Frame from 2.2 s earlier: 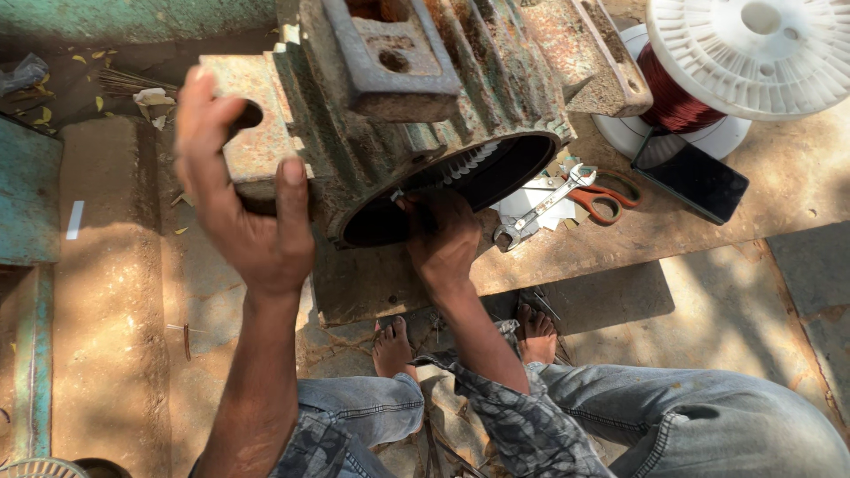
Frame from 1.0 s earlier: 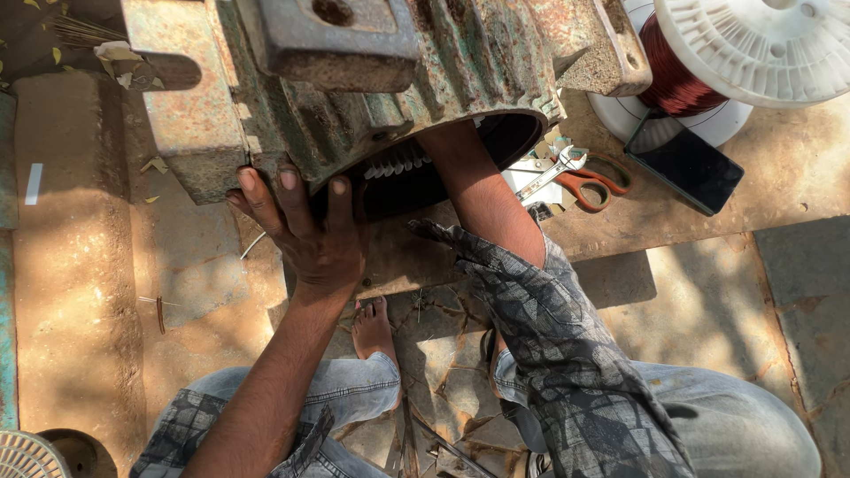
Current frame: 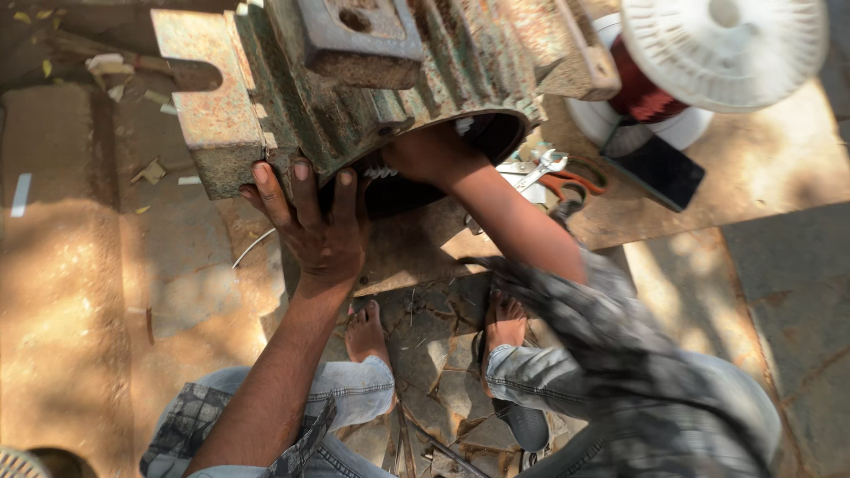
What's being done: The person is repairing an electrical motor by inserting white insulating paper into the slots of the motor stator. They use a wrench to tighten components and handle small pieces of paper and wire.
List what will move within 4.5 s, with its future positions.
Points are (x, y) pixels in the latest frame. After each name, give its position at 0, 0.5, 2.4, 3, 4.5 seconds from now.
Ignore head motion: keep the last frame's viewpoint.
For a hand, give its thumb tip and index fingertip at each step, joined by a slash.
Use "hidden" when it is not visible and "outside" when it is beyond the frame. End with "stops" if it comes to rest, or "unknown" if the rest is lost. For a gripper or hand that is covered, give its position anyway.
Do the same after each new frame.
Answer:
rusty finned motor stator housing: (372, 82) (423, 79) (379, 116) (354, 103) (325, 108)
left hand: (357, 184)/(348, 172) (407, 114)/(301, 40) (240, 236)/(257, 268) (194, 243)/(222, 259) (487, 282)/(464, 287)
right hand: (385, 146)/(381, 129) (649, 37)/(632, 49) outside outside (504, 207)/(513, 201)

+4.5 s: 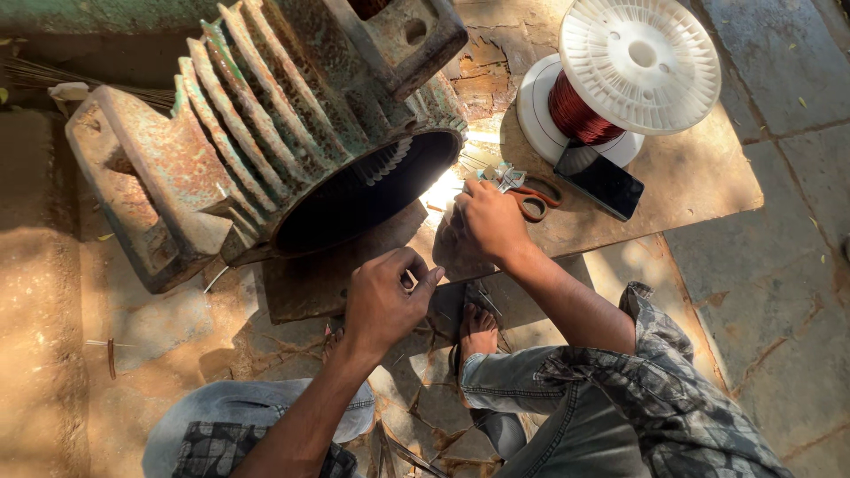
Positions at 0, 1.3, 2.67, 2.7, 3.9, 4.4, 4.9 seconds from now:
white insulating paper strip: hidden (439, 279) (454, 290) (454, 292) (459, 281) (454, 285) (457, 293)
left hand: (442, 273)/(421, 280) (427, 258)/(424, 241) (440, 268)/(433, 252) (440, 268)/(434, 253) (444, 266)/(439, 251) (450, 271)/(451, 262) (449, 270)/(448, 269)
right hand: (456, 213)/(464, 208) (458, 287)/(454, 253) (456, 272)/(456, 255) (456, 273)/(456, 256) (470, 266)/(469, 245) (471, 274)/(464, 261) (471, 273)/(467, 266)

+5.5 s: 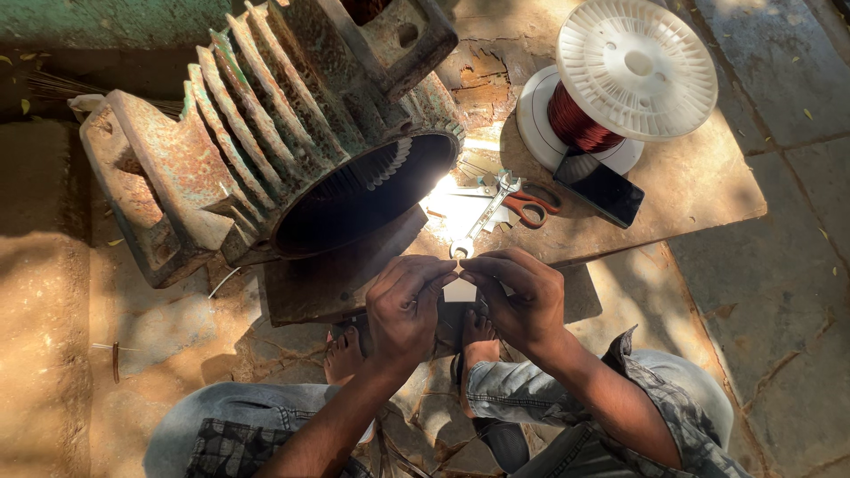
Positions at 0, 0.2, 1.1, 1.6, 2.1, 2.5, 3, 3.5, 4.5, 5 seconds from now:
white insulating paper strip: (460, 284) (459, 285) (460, 279) (455, 269) (464, 277) (465, 272) (466, 278) (467, 281) (462, 281) (455, 237)
left hand: (450, 274)/(451, 267) (451, 270)/(450, 268) (444, 282)/(447, 274) (436, 269)/(439, 261) (441, 266)/(439, 262) (446, 268)/(440, 263) (449, 270)/(445, 265) (448, 269)/(442, 264) (436, 272)/(434, 273) (422, 252)/(417, 245)
right hand: (472, 272)/(469, 260) (474, 271)/(470, 262) (474, 290)/(471, 271) (477, 281)/(475, 261) (482, 279)/(475, 263) (481, 271)/(479, 256) (482, 279)/(481, 264) (477, 279)/(476, 262) (476, 281)/(472, 262) (499, 229)/(494, 222)

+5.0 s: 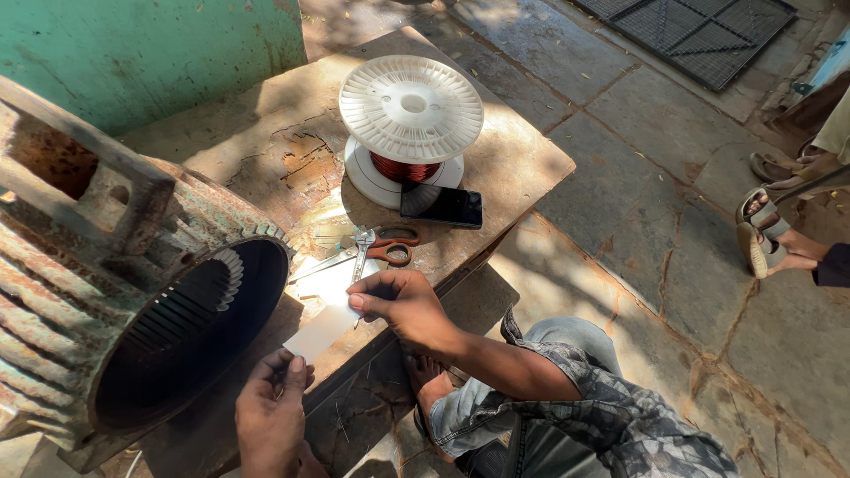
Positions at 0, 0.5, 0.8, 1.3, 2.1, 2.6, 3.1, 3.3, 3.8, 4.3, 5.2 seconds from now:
white insulating paper strip: (323, 329) (339, 377) (342, 378) (341, 379) (339, 384) (325, 377) (326, 387) (328, 389) (324, 381) (319, 389) (319, 395)
left hand: (302, 358)/(297, 353) (315, 364)/(305, 352) (317, 363)/(306, 352) (319, 365)/(312, 354) (313, 365)/(316, 362) (315, 367)/(308, 356) (314, 373)/(309, 364) (315, 375)/(311, 369) (308, 379)/(302, 366) (304, 382)/(297, 383) (304, 383)/(301, 384)
right hand: (351, 305)/(348, 299) (331, 353)/(325, 343) (331, 357)/(324, 343) (333, 361)/(324, 348) (336, 355)/(331, 349) (334, 361)/(326, 345) (334, 364)/(323, 356) (338, 365)/(325, 359) (337, 364)/(330, 347) (331, 373)/(326, 357) (331, 372)/(320, 366)

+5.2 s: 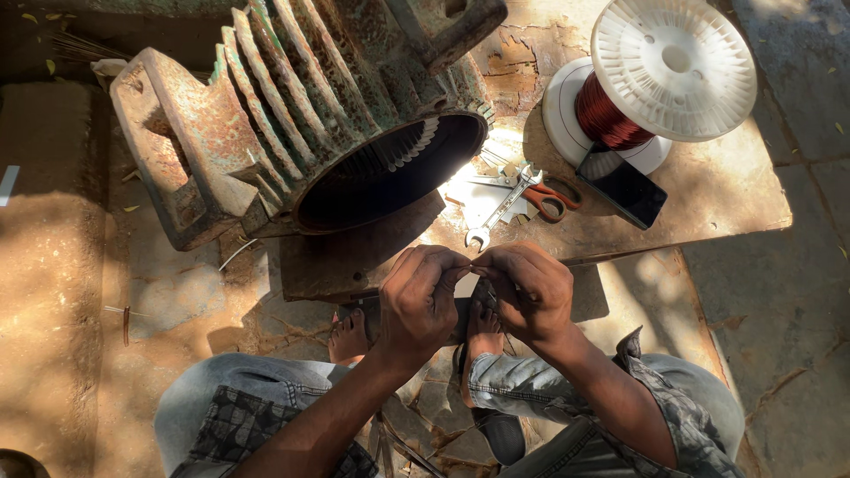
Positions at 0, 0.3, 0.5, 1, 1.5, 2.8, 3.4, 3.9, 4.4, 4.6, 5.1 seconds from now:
white insulating paper strip: (467, 281) (470, 277) (466, 276) (465, 267) (461, 264) (429, 262) (427, 259) (427, 261) (426, 261) (421, 267) (421, 268)
silver open-ended wrench: (503, 207) (503, 207) (503, 207) (503, 207) (503, 207) (499, 218) (498, 213) (496, 223) (497, 222) (510, 217) (482, 270)
left hand: (463, 264)/(460, 263) (464, 267)/(464, 261) (462, 266)/(461, 258) (453, 261)/(453, 257) (452, 257)/(445, 250) (430, 251)/(414, 240) (426, 252)/(412, 248) (426, 253)/(412, 248) (427, 251)/(407, 241) (414, 263)/(402, 256) (423, 258)/(402, 251)
right hand: (483, 269)/(482, 258) (481, 271)/(489, 255) (483, 273)/(482, 258) (484, 265)/(483, 255) (487, 274)/(481, 251) (510, 208)/(501, 194) (500, 183)/(500, 173) (503, 197)/(501, 184) (509, 230)/(496, 216) (518, 235)/(498, 210) (457, 278)/(450, 263)

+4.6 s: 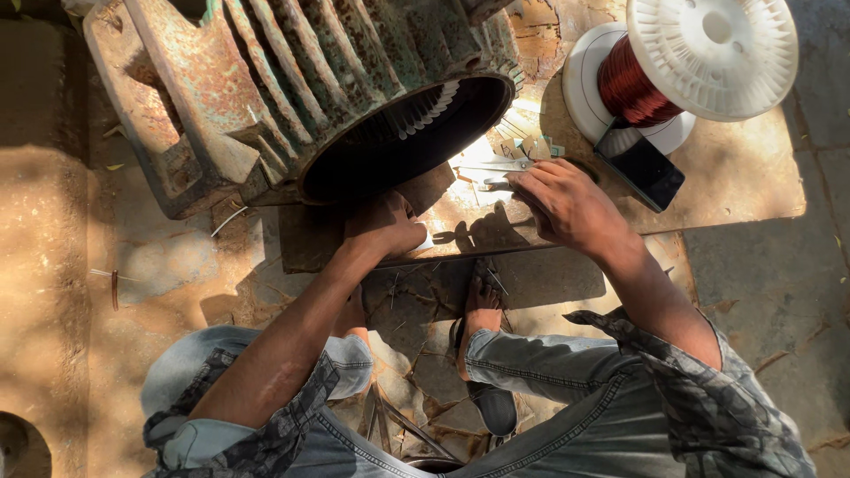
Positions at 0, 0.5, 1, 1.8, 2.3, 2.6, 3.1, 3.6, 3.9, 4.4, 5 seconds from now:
silver open-ended wrench: (521, 189) (486, 241) (485, 246) (477, 255) (482, 244) (482, 243) (474, 250) (464, 240) (464, 242) (464, 249) (468, 257)
left hand: (416, 231)/(404, 223) (426, 226)/(405, 218) (423, 229)/(403, 227) (430, 223)/(407, 212) (430, 224)/(403, 225) (427, 231)/(396, 235) (416, 238)/(395, 234) (414, 234)/(391, 226) (415, 236)/(391, 231) stops
right hand: (528, 208)/(509, 181) (460, 250)/(455, 233) (455, 256)/(440, 234) (452, 261)/(438, 241) (442, 255)/(437, 234) (444, 250)/(437, 233) (435, 244)/(438, 235) (439, 238)/(432, 226) (434, 242)/(434, 228) (432, 247)/(433, 234) (432, 254)/(432, 244)

